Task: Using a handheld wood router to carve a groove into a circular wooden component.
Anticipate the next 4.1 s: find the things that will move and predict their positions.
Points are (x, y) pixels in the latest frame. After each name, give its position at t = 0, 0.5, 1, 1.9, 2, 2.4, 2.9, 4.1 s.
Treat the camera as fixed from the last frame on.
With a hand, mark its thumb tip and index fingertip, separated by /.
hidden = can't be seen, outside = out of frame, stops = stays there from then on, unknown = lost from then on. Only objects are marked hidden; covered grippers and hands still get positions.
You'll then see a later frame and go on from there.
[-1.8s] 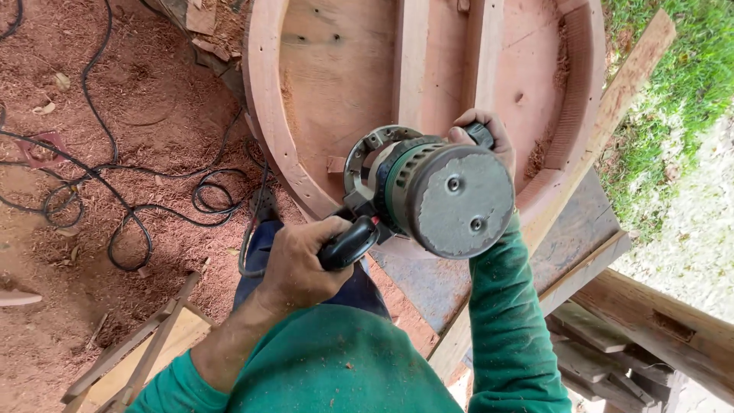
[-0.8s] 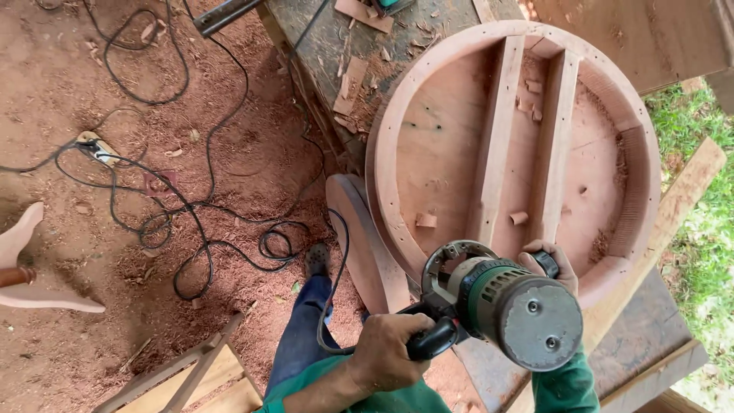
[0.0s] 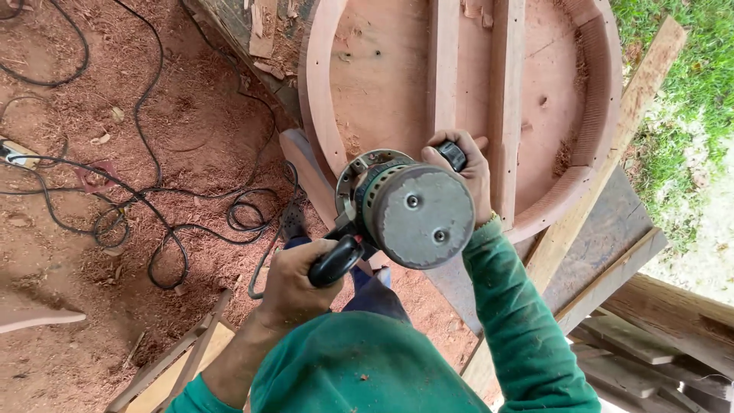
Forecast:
green and grey wood router: (399, 206) (350, 170) (319, 128) (317, 48) (317, 39) (330, 2) outside outside
left hand: (344, 271)/(346, 252) (295, 237)/(295, 220) (280, 201)/(277, 189) (287, 137)/(278, 125) (289, 131)/(281, 119) (298, 94)/(290, 84) (312, 72)/(302, 58) (378, 17)/(366, 5)
right hand: (427, 151)/(432, 146) (376, 113)/(383, 106) (371, 89)/(383, 63) (464, 159)/(510, 113) (464, 159)/(511, 113) (462, 155)/(511, 112) (462, 160)/(509, 112) (452, 167)/(500, 126)

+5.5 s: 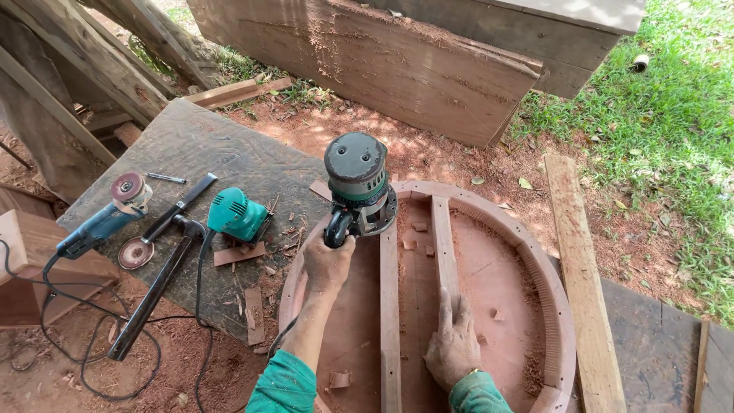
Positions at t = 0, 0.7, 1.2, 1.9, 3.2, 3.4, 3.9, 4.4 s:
green and grey wood router: (360, 186) (368, 180) (370, 180) (370, 212) (371, 236) (389, 225) (394, 212) (389, 223)
left hand: (350, 236)/(343, 228) (360, 232)/(351, 231) (362, 239)/(358, 236) (362, 277)/(358, 272) (358, 303)/(350, 295) (372, 288)/(364, 277) (381, 271)/(374, 267) (379, 284)/(372, 280)

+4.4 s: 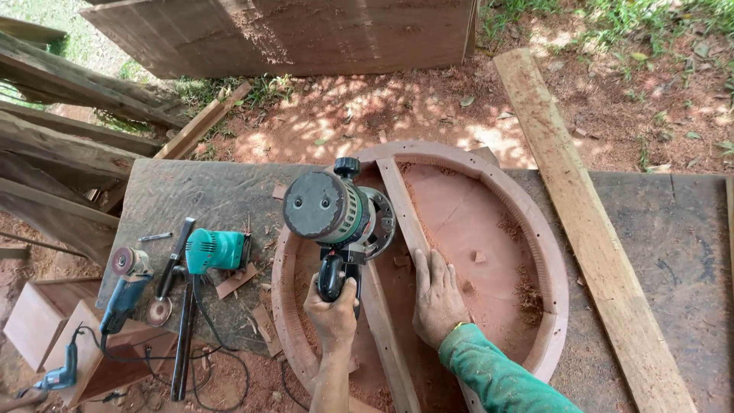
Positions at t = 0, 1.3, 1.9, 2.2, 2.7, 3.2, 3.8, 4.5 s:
green and grey wood router: (336, 217) (335, 212) (324, 171) (321, 158) (322, 150) (333, 141) (360, 135) (369, 157)
left hand: (350, 279)/(343, 279) (351, 271)/(343, 271) (342, 229)/(333, 230) (339, 215)/(331, 214) (342, 210)/(334, 207) (354, 205)/(347, 202) (375, 200)/(368, 196) (390, 227)/(385, 222)

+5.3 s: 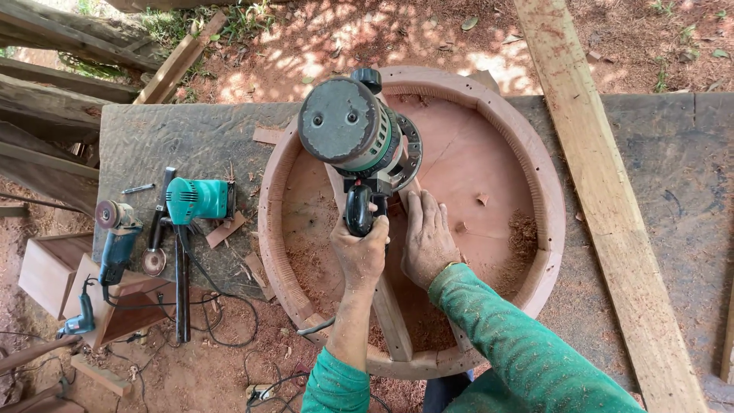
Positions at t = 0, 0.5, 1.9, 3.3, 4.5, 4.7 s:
green and grey wood router: (358, 140) (358, 140) (198, 355) (220, 312) (199, 298) (187, 288)
round wooden frame with two crossbars: (411, 220) (411, 220) (411, 220) (376, 233) (380, 234) (368, 226)
left hand: (382, 217)/(376, 209) (381, 213)/(376, 205) (225, 398)/(221, 403) (235, 343)/(230, 337) (214, 330)/(211, 326) (209, 323)/(206, 324)
right hand: (412, 243)/(417, 193) (410, 230)/(438, 176) (410, 231)/(411, 188) (457, 399)/(448, 352) (395, 377)/(378, 357) (366, 375)/(351, 354)

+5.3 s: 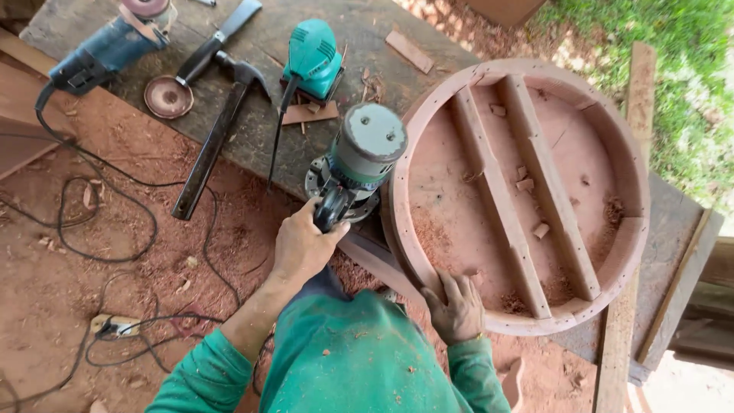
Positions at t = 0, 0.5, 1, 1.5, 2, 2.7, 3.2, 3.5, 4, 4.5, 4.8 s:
green and grey wood router: (358, 164) (340, 164) (381, 103) (435, 75) (449, 83) (474, 68) (509, 60) (529, 58) (573, 52) (626, 81) (658, 118)
round wooden frame with two crossbars: (518, 195) (528, 217) stops
left hand: (345, 224)/(329, 212) (337, 226)/(325, 217) (369, 165)/(358, 155) (417, 134)/(404, 120) (422, 140)/(414, 135) (441, 121)/(438, 114) (473, 110)/(470, 105) (490, 103)/(487, 96) (524, 99)/(521, 93) (566, 117)/(568, 111) (594, 146)/(596, 141)
right hand: (424, 292)/(439, 270) (473, 274)/(498, 251) (484, 228)/(515, 198) (484, 235)/(511, 203) (481, 241)/(505, 211) (485, 238)/(506, 210) (483, 241)/(504, 214) (482, 242)/(502, 215) (485, 239)/(506, 210) (482, 244)/(504, 218) (485, 247)/(507, 221)

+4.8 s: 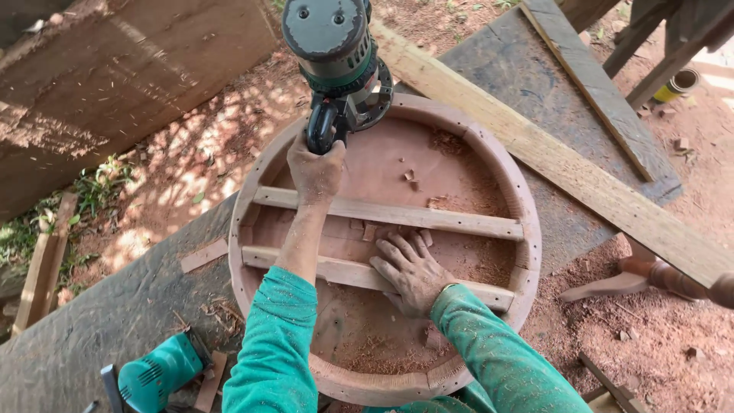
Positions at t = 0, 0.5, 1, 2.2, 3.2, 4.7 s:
green and grey wood router: (336, 60) (442, 57) (499, 70) (557, 249) (474, 400) (200, 341)
left hand: (337, 140)/(332, 134) (424, 136)/(418, 131) (462, 151)/(456, 148) (503, 317)/(505, 300) outside (205, 409)/(197, 399)
right hand: (389, 295)/(375, 255) (399, 301)/(390, 253) (575, 145)/(596, 117) (608, 191)/(582, 178) (497, 338)/(478, 324) (188, 274)/(191, 275)

